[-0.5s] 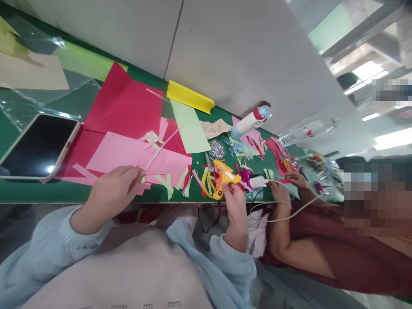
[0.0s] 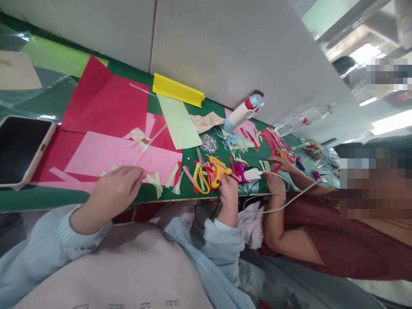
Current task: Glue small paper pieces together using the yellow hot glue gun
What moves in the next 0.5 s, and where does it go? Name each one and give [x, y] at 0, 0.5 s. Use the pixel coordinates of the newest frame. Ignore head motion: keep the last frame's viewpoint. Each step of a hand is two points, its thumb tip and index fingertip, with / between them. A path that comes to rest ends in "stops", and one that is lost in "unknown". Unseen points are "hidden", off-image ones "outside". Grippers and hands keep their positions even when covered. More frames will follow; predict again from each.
left hand: [142, 177]/[143, 179] [158, 184]/[165, 184]

